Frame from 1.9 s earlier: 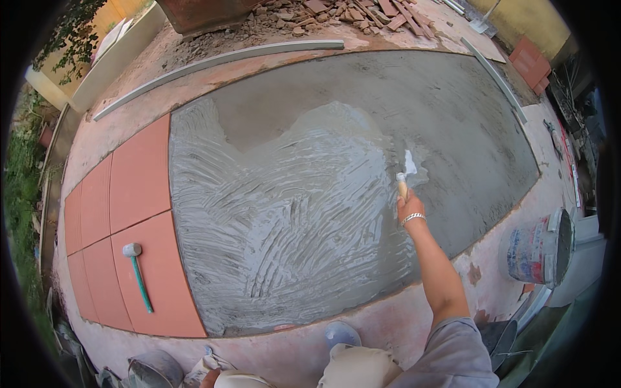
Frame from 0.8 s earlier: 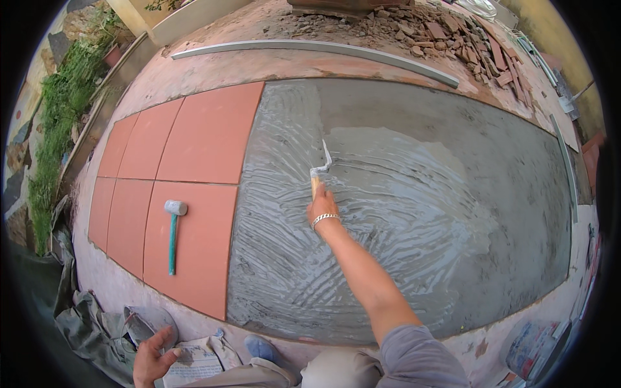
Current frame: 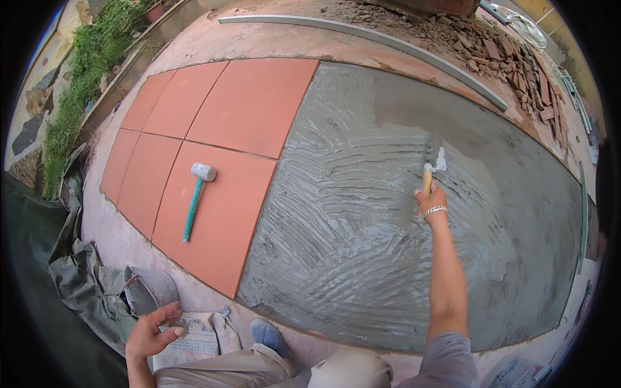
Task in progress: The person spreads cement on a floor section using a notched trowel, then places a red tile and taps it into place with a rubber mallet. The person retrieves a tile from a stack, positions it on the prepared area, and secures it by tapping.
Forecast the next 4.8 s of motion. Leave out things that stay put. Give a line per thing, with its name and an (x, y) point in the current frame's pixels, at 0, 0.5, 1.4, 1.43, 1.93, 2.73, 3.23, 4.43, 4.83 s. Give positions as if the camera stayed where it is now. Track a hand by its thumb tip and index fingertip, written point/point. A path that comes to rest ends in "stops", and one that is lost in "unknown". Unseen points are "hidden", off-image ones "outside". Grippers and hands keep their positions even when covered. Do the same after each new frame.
notched trowel with wooden handle: (432, 165) (313, 173) (374, 214) (365, 225) (463, 187) (379, 232) (333, 294) (348, 230) (451, 166)
left hand: (182, 333)/(174, 307) (181, 338)/(173, 311) (184, 339)/(176, 312) (184, 339)/(176, 311) (187, 338)/(180, 307) (189, 347)/(182, 313) stops
right hand: (416, 193)/(424, 184) (319, 202)/(326, 189) (396, 245)/(401, 223) (387, 255)/(390, 232) (459, 217)/(461, 204) (382, 273)/(391, 265) (352, 319)/(360, 308) (370, 249)/(375, 241) (450, 187)/(455, 193)

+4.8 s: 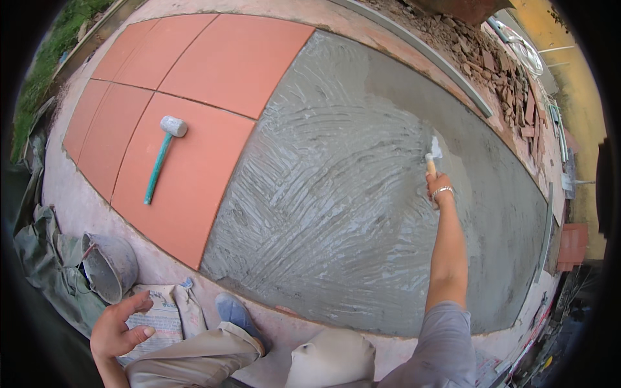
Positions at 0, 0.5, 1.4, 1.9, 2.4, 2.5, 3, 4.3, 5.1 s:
notched trowel with wooden handle: (431, 155) (334, 262) (422, 173) (447, 169) (443, 274) (439, 289) (394, 234) (410, 327) (418, 328)
left hand: (154, 335)/(143, 295) (155, 321)/(144, 280) (164, 305)/(165, 271) (160, 309)/(160, 274) (184, 248)/(188, 220) (207, 232)/(211, 201) (361, 307)/(385, 279) (373, 316)/(394, 298) (372, 319)/(393, 301)
right hand: (427, 175)/(430, 181) (357, 290)/(363, 283) (408, 193)/(411, 194) (429, 175)/(430, 180) (425, 270)/(426, 276) (420, 281)/(420, 288) (369, 257)/(375, 254) (386, 333)/(391, 335) (392, 345)/(402, 344)

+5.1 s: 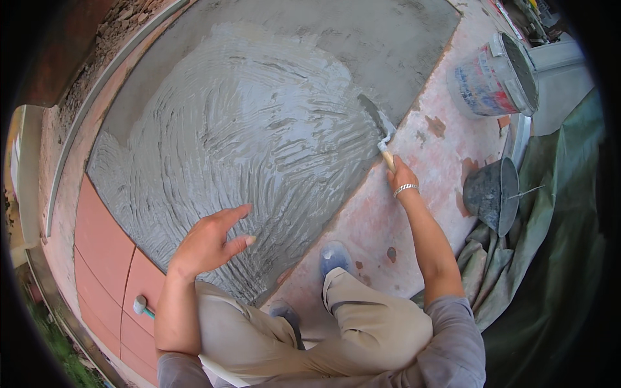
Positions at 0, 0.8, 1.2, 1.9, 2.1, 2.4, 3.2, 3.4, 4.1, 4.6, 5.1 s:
notched trowel with wooden handle: (381, 136) (305, 214) (287, 257) (304, 167) (269, 219) (305, 143) (323, 91) (273, 88) (147, 159) (152, 94) (136, 111)
left hand: (252, 243)/(248, 208) (249, 241)/(245, 207) (237, 242)/(232, 209) (230, 247)/(222, 213) (226, 252)/(216, 217) (208, 265)/(196, 233) (198, 329)/(183, 300) (199, 343)/(181, 316) (222, 382)/(200, 360) (208, 332)/(200, 327) (189, 304)/(180, 306)
right hand: (388, 173)/(394, 161) (330, 250)/(329, 231) (321, 273)/(317, 259) (331, 200)/(333, 183) (302, 230)/(302, 216) (332, 166)/(335, 155) (308, 116)/(321, 108) (261, 117)/(274, 107) (164, 179)/(163, 162) (166, 126)/(172, 120) (160, 128)/(160, 113)

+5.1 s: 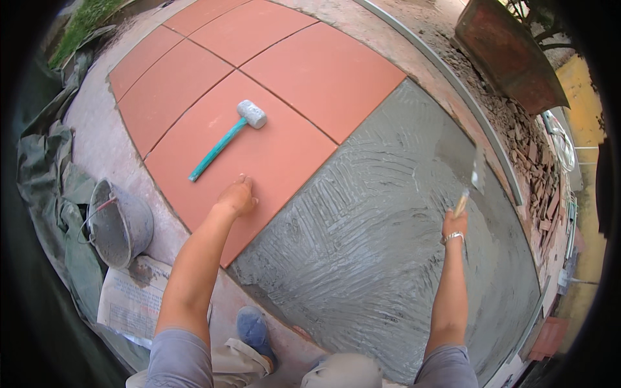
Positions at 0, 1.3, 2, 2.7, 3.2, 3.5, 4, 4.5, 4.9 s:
notched trowel with wooden handle: (470, 187) (396, 109) (347, 168) (376, 157) (366, 147) (415, 173) (431, 155) (384, 119) (443, 174)
right hand: (450, 212)/(459, 210) (391, 133)/(396, 130) (330, 205)/(352, 195) (351, 170)/(356, 175) (350, 162)/(349, 166) (406, 192)/(404, 194) (415, 170)/(418, 170) (370, 132)/(378, 134) (431, 187)/(432, 188)

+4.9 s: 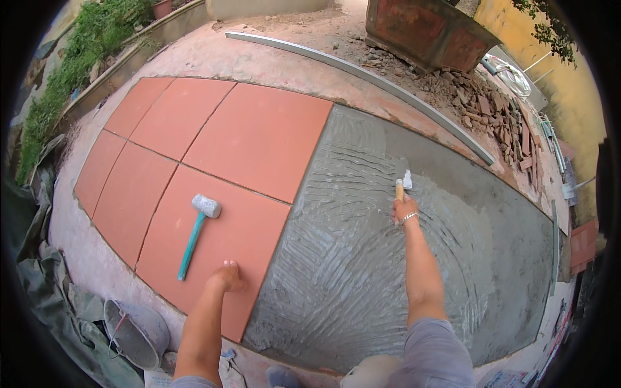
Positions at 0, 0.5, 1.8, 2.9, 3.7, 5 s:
notched trowel with wooden handle: (402, 181) (333, 148) (435, 226) (465, 238) (348, 251) (295, 354)
right hand: (394, 199)/(396, 198) (327, 166)/(334, 164) (436, 254)/(442, 243) (454, 270)/(459, 266) (360, 288)/(361, 265) (331, 370)/(317, 356)

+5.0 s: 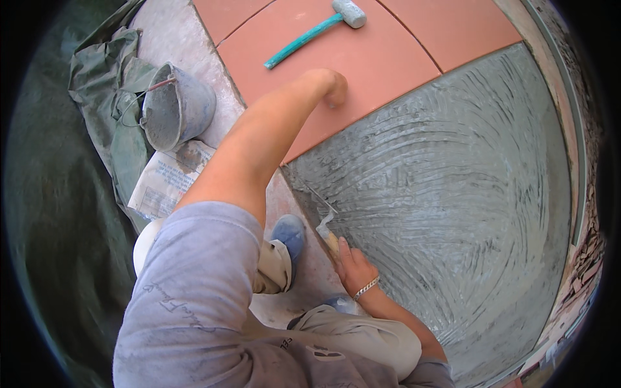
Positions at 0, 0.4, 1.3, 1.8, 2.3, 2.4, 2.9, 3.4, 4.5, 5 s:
notched trowel with wooden handle: (325, 219) (333, 216) (459, 196) (464, 203) (502, 205) (511, 205) (507, 289) hidden hidden hidden
left hand: (331, 103)/(332, 87) (332, 103)/(332, 88) (331, 97)/(332, 85) (332, 102)/(337, 91) (258, 180)/(265, 158) (219, 211)/(225, 188) (169, 330)/(171, 311) (85, 318)/(96, 292) (31, 173)/(46, 170) unknown
right hand: (340, 263)/(344, 238) (345, 257)/(355, 238) (433, 234)/(451, 220) (440, 238)/(452, 236) (473, 237)/(481, 241) (473, 236)/(480, 241) (460, 332)/(467, 333) unknown

